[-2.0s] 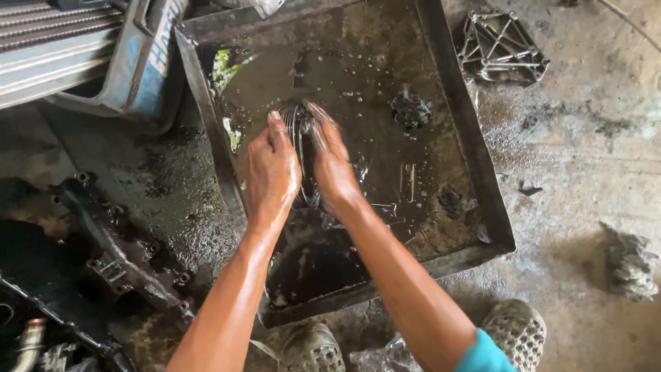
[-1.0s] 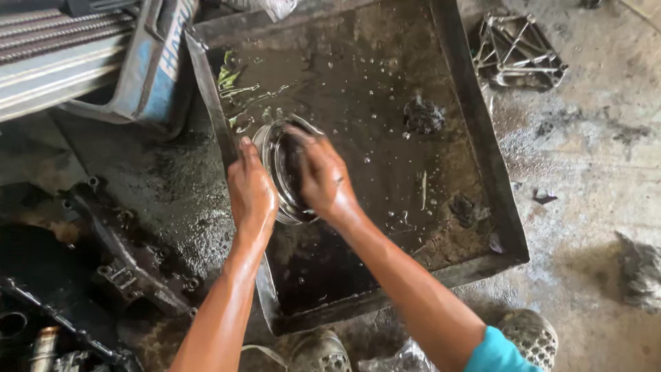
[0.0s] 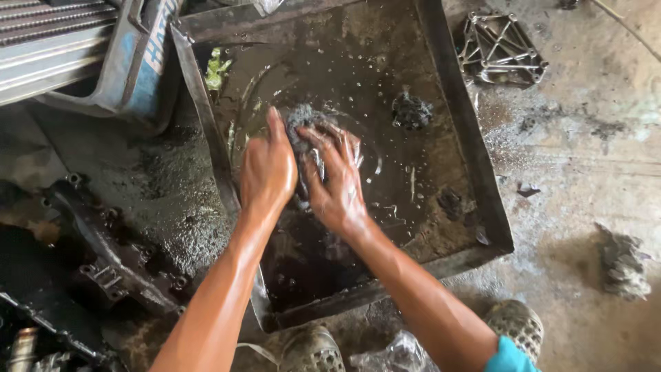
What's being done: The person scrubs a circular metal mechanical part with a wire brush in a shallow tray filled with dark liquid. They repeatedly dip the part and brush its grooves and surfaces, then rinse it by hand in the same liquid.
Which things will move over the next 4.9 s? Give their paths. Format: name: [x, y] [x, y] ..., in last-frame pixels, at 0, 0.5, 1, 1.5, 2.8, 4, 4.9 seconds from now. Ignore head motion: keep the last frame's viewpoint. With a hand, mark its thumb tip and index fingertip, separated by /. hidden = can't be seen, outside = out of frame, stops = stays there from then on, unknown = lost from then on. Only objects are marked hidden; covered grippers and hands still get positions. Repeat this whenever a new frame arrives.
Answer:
round grooved metal pulley: [299, 170] [307, 163] [312, 195] [309, 200] [308, 180] [324, 149] [312, 168]
dark gray scouring wad: [303, 124] [318, 113] [344, 144] [321, 179] [312, 138] [358, 131] [308, 115]
left hand: [273, 118]/[283, 169] [289, 116]/[299, 167] [309, 170]/[294, 150] [282, 126]/[294, 171] [269, 127]/[297, 158] [330, 128]/[328, 139] [278, 120]/[303, 128]
right hand: [309, 161]/[308, 132] [319, 139]/[320, 122] [341, 181]/[337, 151] [329, 196]/[325, 167] [305, 139]/[313, 117] [356, 148]/[352, 123] [300, 153]/[293, 118]

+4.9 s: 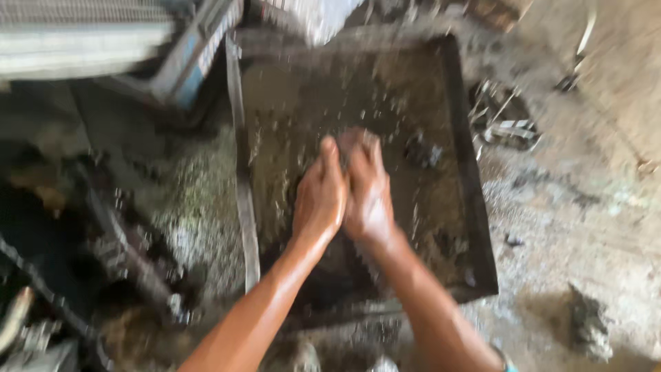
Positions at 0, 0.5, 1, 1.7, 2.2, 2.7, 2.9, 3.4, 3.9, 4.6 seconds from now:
round grooved metal pulley: [343, 186] [343, 169] [340, 187] [294, 182] [295, 183] [315, 180] [321, 178] [368, 185] [326, 193] [325, 182]
dark gray scouring wad: [353, 139] [352, 142] [350, 146] [283, 161] [314, 152] [340, 159] [342, 199] [400, 179] [378, 181] [352, 152]
left hand: [327, 138]/[337, 148] [335, 161]/[332, 190] [331, 164]/[324, 204] [252, 149]/[273, 160] [250, 154]/[265, 185] [284, 143]/[294, 182] [299, 139]/[298, 181] [362, 157]/[350, 163] [322, 154]/[318, 166] [328, 134]/[313, 160]
right hand: [340, 171]/[339, 139] [359, 140]/[346, 148] [354, 147]/[352, 148] [302, 178]/[292, 147] [317, 154]/[320, 146] [337, 161]/[341, 150] [339, 198]/[339, 200] [381, 209]/[387, 186] [379, 210]/[380, 178] [355, 177]/[339, 161]

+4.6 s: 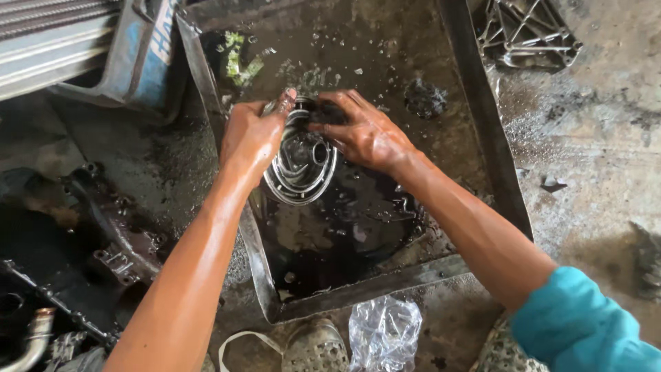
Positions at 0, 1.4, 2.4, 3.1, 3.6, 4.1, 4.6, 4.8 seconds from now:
round grooved metal pulley: [301, 153] [345, 164] [343, 165] [344, 166] [344, 170] [346, 161] [341, 158] [340, 157]
dark gray scouring wad: [326, 114] [398, 117] stops
small flat gray abrasive piece: hidden [422, 176] [397, 171] [396, 183] [389, 191] [373, 193] [362, 187] [362, 193]
left hand: [291, 97]/[283, 130] [322, 150]/[309, 172] [317, 149]/[306, 173] [310, 148]/[309, 164] [303, 161]/[311, 193] [309, 182]/[327, 179] [309, 182]/[324, 181] [310, 184]/[323, 185]
right hand: [335, 142]/[312, 126] [408, 187]/[408, 183] [381, 177]/[385, 175] [378, 184]/[383, 188] [373, 193]/[376, 193] [361, 187]/[370, 196] [351, 189]/[359, 197] [347, 190]/[357, 197]

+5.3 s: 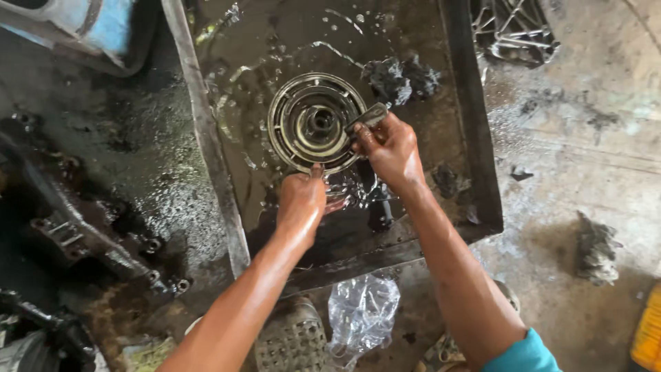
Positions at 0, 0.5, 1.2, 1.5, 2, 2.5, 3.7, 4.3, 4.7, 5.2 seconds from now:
small flat gray abrasive piece: [370, 117] [357, 143] [354, 147] [363, 140] [371, 133] [372, 136] [374, 136] [344, 147] [348, 139] [377, 138]
left hand: [318, 159]/[329, 182] [312, 181]/[306, 152] [309, 181]/[306, 141] [329, 179]/[319, 154] [306, 186]/[310, 154] [329, 183]/[321, 153] [326, 182]/[316, 153] [313, 173]/[308, 136] [325, 172]/[315, 139] [311, 174]/[281, 115]
right hand: [357, 126]/[358, 124] [344, 149]/[346, 148] [345, 152]/[348, 145] [351, 144]/[354, 147] [358, 141]/[359, 143] [360, 142]/[363, 140] [359, 143]/[361, 149] [333, 148]/[337, 147] [336, 146]/[341, 145] [362, 146]/[366, 147]

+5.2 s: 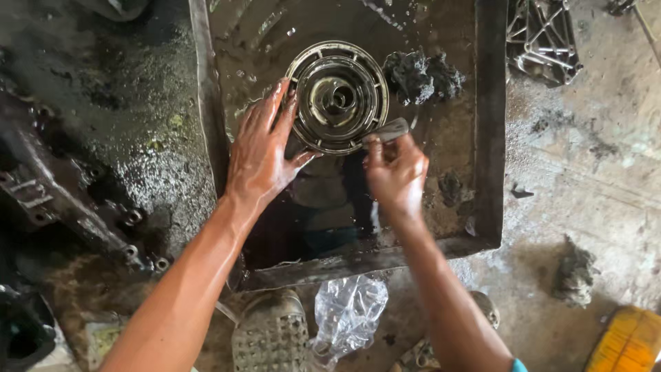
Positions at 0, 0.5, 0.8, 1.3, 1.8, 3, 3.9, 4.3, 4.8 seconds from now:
round grooved metal pulley: [336, 98] [335, 100] [327, 99] [341, 95] [338, 91] [334, 92] [331, 98] [324, 92] [326, 94]
small flat gray abrasive piece: [389, 131] [383, 133] [389, 125] [382, 137] [379, 137] [361, 146] [370, 145] [365, 142] [377, 138]
left hand: [314, 158]/[292, 90] [318, 161]/[294, 99] [332, 163]/[294, 123] [320, 152]/[315, 137] [319, 152]/[312, 135] [304, 152]/[305, 131] [311, 158]/[303, 138] [318, 157]/[310, 136] [306, 151]/[311, 136]
right hand: [373, 137]/[375, 139] [368, 138]/[374, 146] [374, 135]/[372, 139] [367, 140]/[365, 141] [364, 143]/[365, 146] [349, 149]/[351, 152] [355, 146]/[355, 150] [350, 144]/[351, 146] [360, 137]/[362, 143]

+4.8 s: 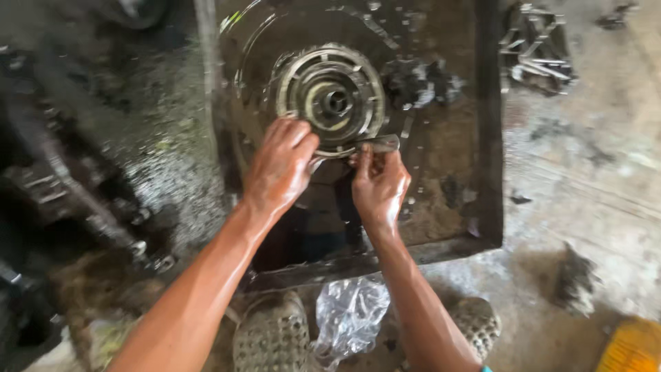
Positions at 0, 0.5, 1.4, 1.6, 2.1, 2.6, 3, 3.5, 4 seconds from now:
round grooved metal pulley: [330, 101] [332, 99] [328, 97] [320, 94] [316, 91] [315, 89] [310, 92] [316, 98] [309, 104]
small flat gray abrasive piece: [379, 145] [364, 155] [371, 141] [358, 140] [381, 123] [369, 129] [360, 120] [347, 135] [360, 132]
left hand: [310, 157]/[315, 142] [318, 160]/[314, 145] [303, 153]/[301, 134] [309, 158]/[302, 141] [306, 157]/[306, 131] [306, 151]/[301, 121] [316, 156]/[303, 128] [299, 150]/[302, 131] [311, 160]/[309, 146]
right hand: [363, 144]/[364, 150] [352, 159]/[354, 159] [356, 142]/[358, 141] [345, 144]/[349, 149] [367, 126]/[372, 125] [352, 134]/[355, 136] [346, 128]/[352, 133] [335, 141]/[345, 150] [346, 136]/[350, 143]

